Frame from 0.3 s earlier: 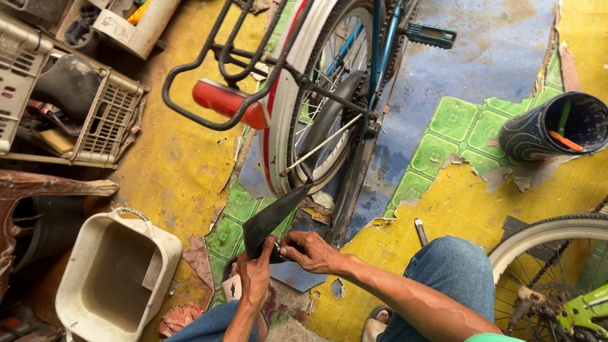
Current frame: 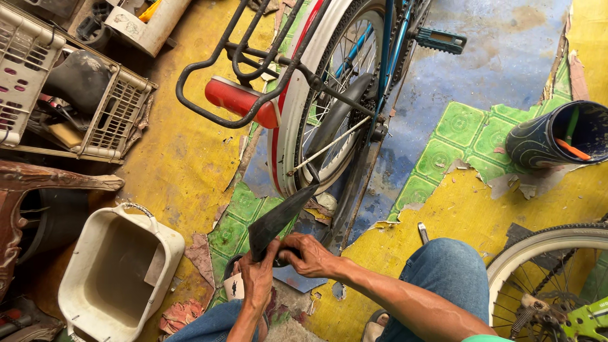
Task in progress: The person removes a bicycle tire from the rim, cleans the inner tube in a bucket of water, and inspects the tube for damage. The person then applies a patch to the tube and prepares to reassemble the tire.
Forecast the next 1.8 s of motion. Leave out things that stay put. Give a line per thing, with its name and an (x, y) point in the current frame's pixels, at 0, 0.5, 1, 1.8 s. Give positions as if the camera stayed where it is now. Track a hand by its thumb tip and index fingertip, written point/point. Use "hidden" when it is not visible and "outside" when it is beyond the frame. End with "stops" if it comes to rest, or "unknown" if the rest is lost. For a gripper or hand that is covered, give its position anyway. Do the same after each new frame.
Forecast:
black rubber inner tube: (279, 218) (272, 205) (268, 210) (281, 194)
left hand: (276, 244)/(279, 244) (289, 246)/(294, 241) (285, 250)/(290, 248) (275, 248)/(277, 249)
right hand: (283, 253)/(281, 249) (285, 233)/(289, 234) (285, 240)/(282, 235) (285, 239)/(286, 240)

